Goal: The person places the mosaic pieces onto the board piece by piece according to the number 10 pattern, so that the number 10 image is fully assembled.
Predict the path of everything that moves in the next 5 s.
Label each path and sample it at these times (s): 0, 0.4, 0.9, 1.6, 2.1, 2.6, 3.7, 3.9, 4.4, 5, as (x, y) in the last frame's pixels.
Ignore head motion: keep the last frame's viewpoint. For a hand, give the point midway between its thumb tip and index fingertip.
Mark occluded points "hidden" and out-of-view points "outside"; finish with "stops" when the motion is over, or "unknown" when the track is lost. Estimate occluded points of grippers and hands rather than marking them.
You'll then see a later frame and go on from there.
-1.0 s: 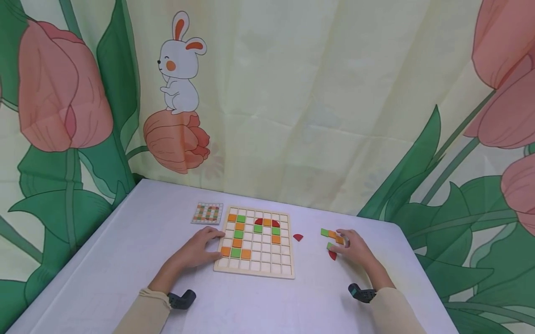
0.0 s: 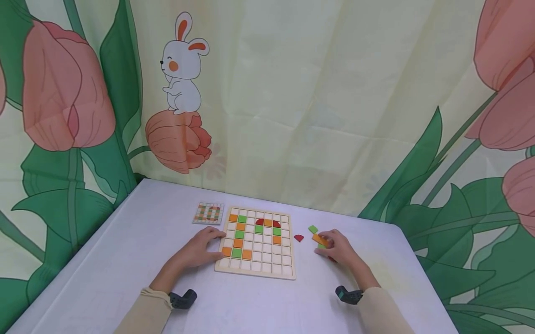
orange square tile: (323, 242) (312, 243) (302, 245) (298, 243) (281, 240) (265, 238) (258, 238) stops
orange square tile: (317, 238) (307, 236) hidden hidden hidden (305, 235) stops
green square tile: (322, 247) (312, 252) hidden hidden hidden hidden hidden hidden hidden (309, 254)
right hand: (320, 244) (313, 245) (302, 246) (298, 244) (282, 240) (266, 240) (266, 238) (274, 238) (295, 244) (310, 255)

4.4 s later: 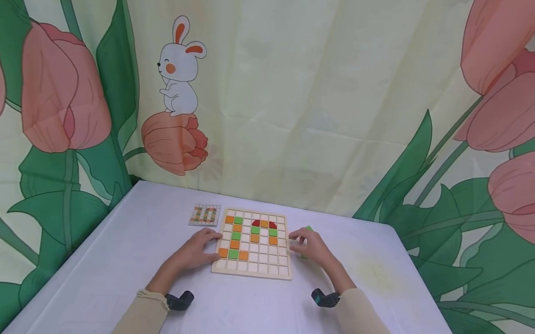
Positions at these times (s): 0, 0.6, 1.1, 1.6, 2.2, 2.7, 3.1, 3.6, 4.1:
green square tile: hidden (305, 253) (293, 250) (273, 250) stops
green square tile: (308, 228) (308, 228) (308, 228) (308, 228) (308, 228) (309, 231) (309, 230) (308, 234) (309, 256)
right hand: (291, 244) (305, 255) (294, 252) (275, 253) (280, 249) (301, 237) (308, 233) stops

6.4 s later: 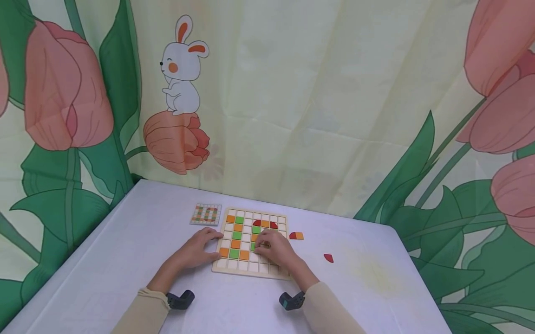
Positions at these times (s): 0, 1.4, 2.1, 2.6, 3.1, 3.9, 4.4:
orange square tile: (299, 236) (300, 241) (265, 257) stops
right hand: (255, 251) (300, 242) (266, 258) (266, 262) (291, 241) (294, 243) (296, 246)

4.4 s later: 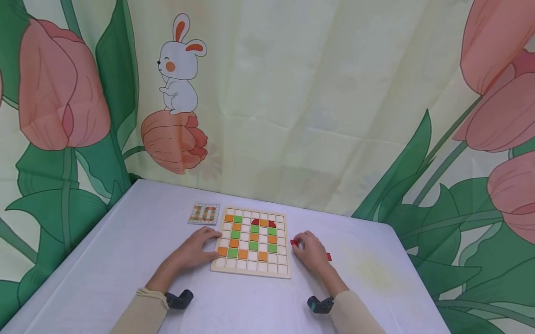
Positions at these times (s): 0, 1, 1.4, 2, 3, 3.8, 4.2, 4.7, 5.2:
red quarter-circle tile: (293, 242) (274, 258) stops
red quarter-circle tile: (329, 256) (329, 256) (329, 256) (329, 256) (327, 255) (326, 256) (316, 254) (286, 253) (262, 256)
right hand: (295, 245) (276, 259) (274, 258) (279, 255) (322, 257) (329, 258) (318, 257) (287, 256) (262, 258)

